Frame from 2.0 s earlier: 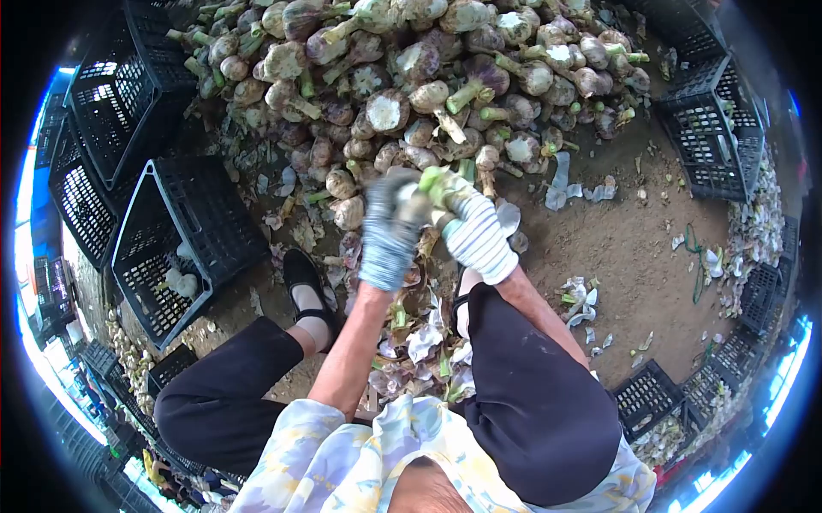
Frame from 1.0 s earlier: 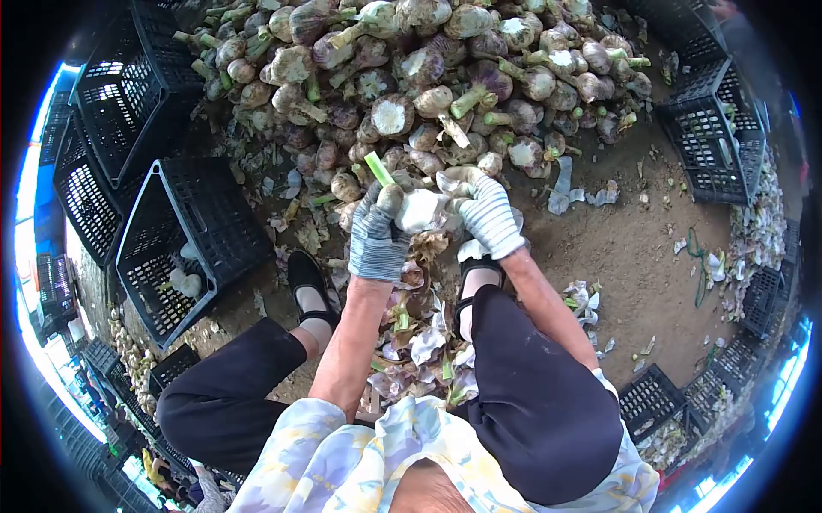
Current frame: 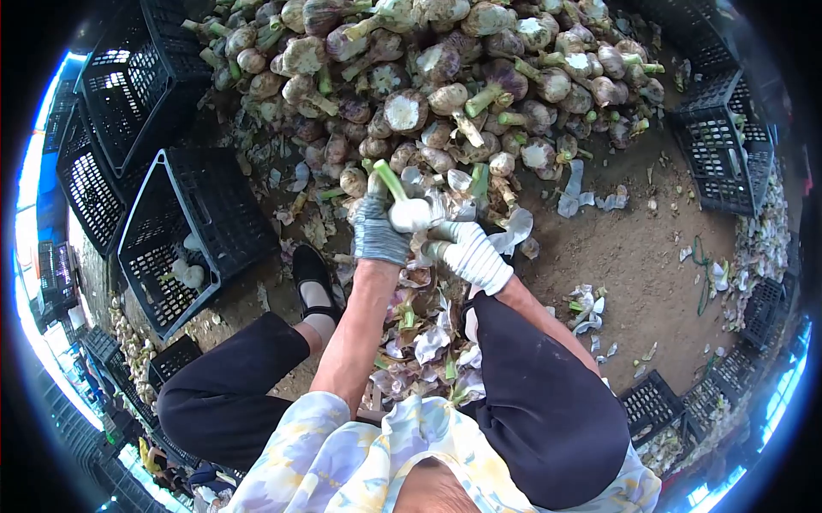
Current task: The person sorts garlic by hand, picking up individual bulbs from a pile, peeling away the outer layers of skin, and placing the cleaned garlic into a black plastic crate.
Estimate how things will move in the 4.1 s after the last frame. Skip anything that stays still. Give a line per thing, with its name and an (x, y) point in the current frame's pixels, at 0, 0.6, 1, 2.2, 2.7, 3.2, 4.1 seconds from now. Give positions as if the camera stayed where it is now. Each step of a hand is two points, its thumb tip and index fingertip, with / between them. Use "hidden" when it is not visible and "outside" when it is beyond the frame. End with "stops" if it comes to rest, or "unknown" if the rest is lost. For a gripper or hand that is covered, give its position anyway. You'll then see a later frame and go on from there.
garlic bulb with green stem: (410, 214) (299, 197) (118, 114) hidden hidden hidden hidden
garlic bulb with pale stem: (447, 99) (447, 99) (446, 105) (423, 212) (400, 199) (426, 218) (414, 210)
left hand: (368, 178)/(396, 178) (319, 194)/(316, 187) (291, 140)/(297, 133) (404, 182)/(434, 201) (382, 185)/(393, 180) (409, 194)/(425, 196) (393, 187)/(415, 197)
right hand: (435, 244)/(427, 234) (439, 229)/(439, 208) (469, 142)/(472, 125) (455, 212)/(444, 201) (481, 216)/(471, 182) (461, 203)/(453, 190) (533, 179)/(536, 165)

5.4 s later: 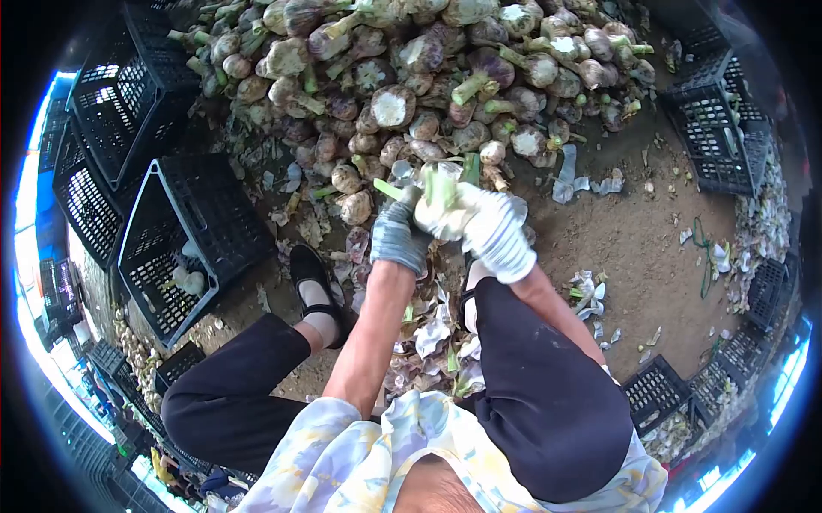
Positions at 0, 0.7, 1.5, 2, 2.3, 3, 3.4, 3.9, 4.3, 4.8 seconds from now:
garlic bulb with pale stem: (437, 215) (451, 208) (436, 188) (452, 193) (439, 204) (420, 205) (421, 204) (421, 196) (424, 201) (420, 209)
left hand: (411, 186)/(416, 179) (430, 189)/(434, 186) (408, 180)/(418, 175) (447, 199)/(433, 183) (407, 188)/(416, 185) (371, 186)/(395, 186) (407, 180)/(417, 177) (409, 183)/(410, 181) (399, 183)/(408, 181) (384, 190)/(404, 196)
right hand: (454, 207)/(448, 196) (461, 198)/(458, 176) (479, 201)/(477, 169) (461, 209)/(466, 177) (482, 202)/(476, 173) (478, 215)/(465, 188) (435, 206)/(436, 183) (443, 203)/(449, 175) (453, 203)/(452, 180) (462, 205)/(452, 188)

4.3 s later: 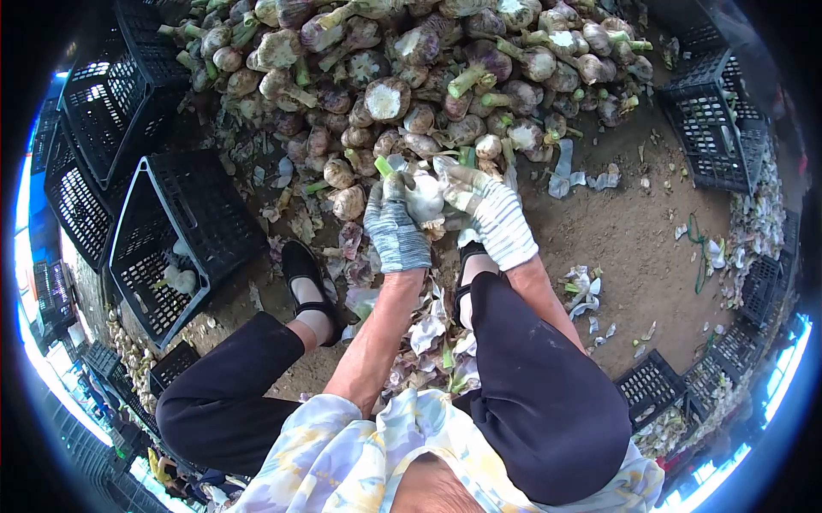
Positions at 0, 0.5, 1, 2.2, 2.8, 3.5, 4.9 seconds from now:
garlic bulb with pale stem: (423, 198) (415, 205) (421, 226) (257, 213) (160, 239) stops
small garlic bulb: (488, 146) (488, 146) (488, 146) (488, 146) (484, 146) (433, 175) (431, 191)
left hand: (394, 178)/(403, 175) (379, 185)/(400, 191) (411, 186)/(417, 198) (272, 189)/(262, 196) (424, 156)/(442, 171) (429, 175)/(421, 149) (405, 159)/(415, 166)
right hand: (449, 198)/(449, 175) (458, 200)/(448, 183) (445, 217)/(432, 186) (465, 223)/(456, 199) (487, 158)/(479, 136) (443, 170)/(440, 163) (449, 194)/(443, 180)

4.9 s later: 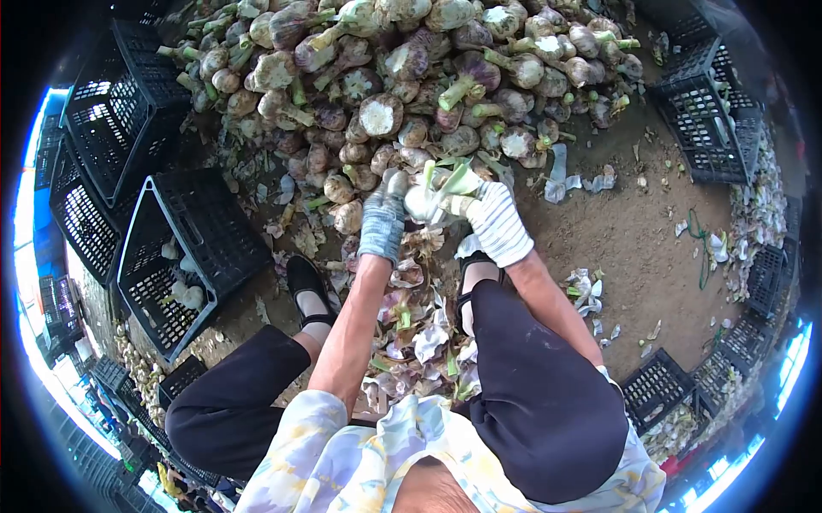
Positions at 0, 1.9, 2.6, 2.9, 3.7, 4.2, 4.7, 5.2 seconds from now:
small garlic bulb: (425, 203) (90, 162) hidden hidden hidden hidden hidden hidden
pinkish garlic bulb: (460, 141) (460, 141) (432, 182) (434, 200) (387, 197) (411, 217) (425, 210) (389, 201)
left hand: (399, 173)/(410, 179) (91, 193)/(98, 161) (421, 180)/(424, 150) (439, 204)/(420, 169) (352, 173)/(389, 179) (380, 172)/(404, 174) (424, 197)/(405, 177) (368, 181)/(377, 168)
right hand: (443, 205)/(437, 191) (465, 194)/(469, 175) (473, 151)/(461, 144) (456, 175)/(446, 165) (433, 201)/(425, 178) (442, 217)/(429, 194) (449, 215)/(438, 192) (439, 215)/(426, 171)

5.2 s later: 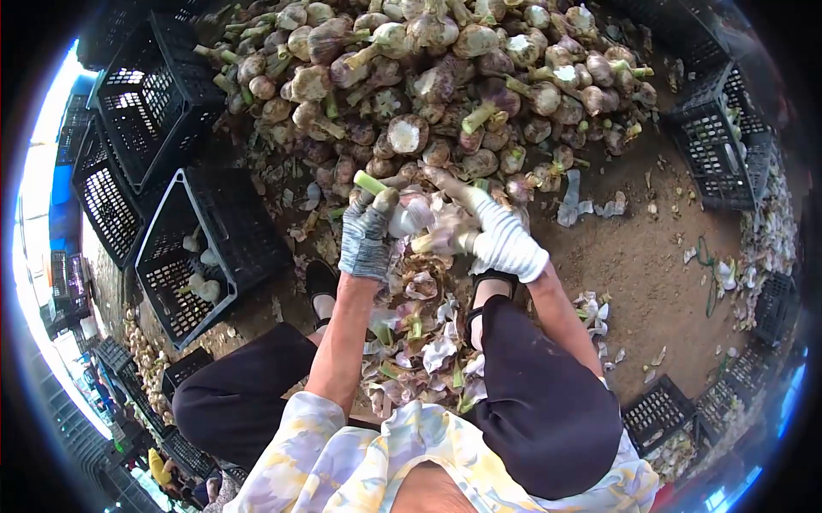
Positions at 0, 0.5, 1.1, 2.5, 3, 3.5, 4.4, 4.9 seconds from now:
pinkish garlic bulb: (411, 214) (429, 231) (416, 237) (173, 238) (199, 287) stops
garlic bulb with long green stem: hidden hidden hidden (545, 171) (451, 220) (440, 227) (448, 230) (427, 230)
left hand: (393, 194)/(402, 182) (429, 202)/(428, 200) (389, 199)/(403, 195) (198, 222)/(186, 226) (466, 232)/(451, 191) (430, 217)/(435, 197) (451, 218)/(440, 203) (404, 210)/(422, 200)
right hand: (456, 231)/(447, 189) (453, 221)/(442, 203) (426, 267)/(424, 263) (556, 169)/(559, 157) (468, 200)/(462, 192) (465, 217)/(458, 208) (464, 227)/(459, 214) (480, 212)/(477, 190)

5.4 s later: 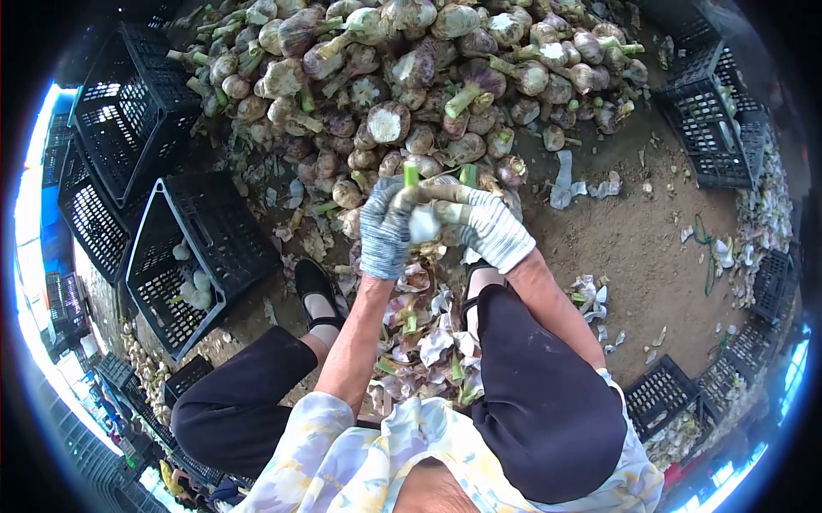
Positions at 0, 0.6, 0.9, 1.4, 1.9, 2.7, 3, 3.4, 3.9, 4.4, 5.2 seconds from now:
garlic bulb with long green stem: (423, 223) (409, 217) (404, 204) (404, 173) (409, 205) (201, 433) (180, 434) (168, 367) (314, 185) (346, 162) (141, 261)
purple garlic bulb with thick stem: (484, 80) (484, 80) (484, 80) (484, 80) (484, 80) (484, 80) (484, 80) (484, 80) (484, 80) (484, 80) (416, 143)
left hand: (416, 194)/(415, 191) (374, 184)/(388, 179) (374, 187)/(372, 184) (365, 159)/(360, 169) (393, 179)/(379, 177) (185, 412)/(170, 407) (166, 423)/(163, 417) (151, 351)/(158, 330) (301, 171)/(298, 165) (304, 155)/(338, 142) (334, 165)/(348, 134)
right hand: (441, 210)/(429, 196) (425, 262)/(409, 246) (446, 223)/(434, 201) (447, 192)/(447, 154) (424, 191)/(417, 177) (205, 408)/(184, 383) (175, 407)/(163, 388) (164, 382)/(153, 322) (345, 177)/(340, 147) (413, 201)/(392, 188) (421, 90)/(419, 72)

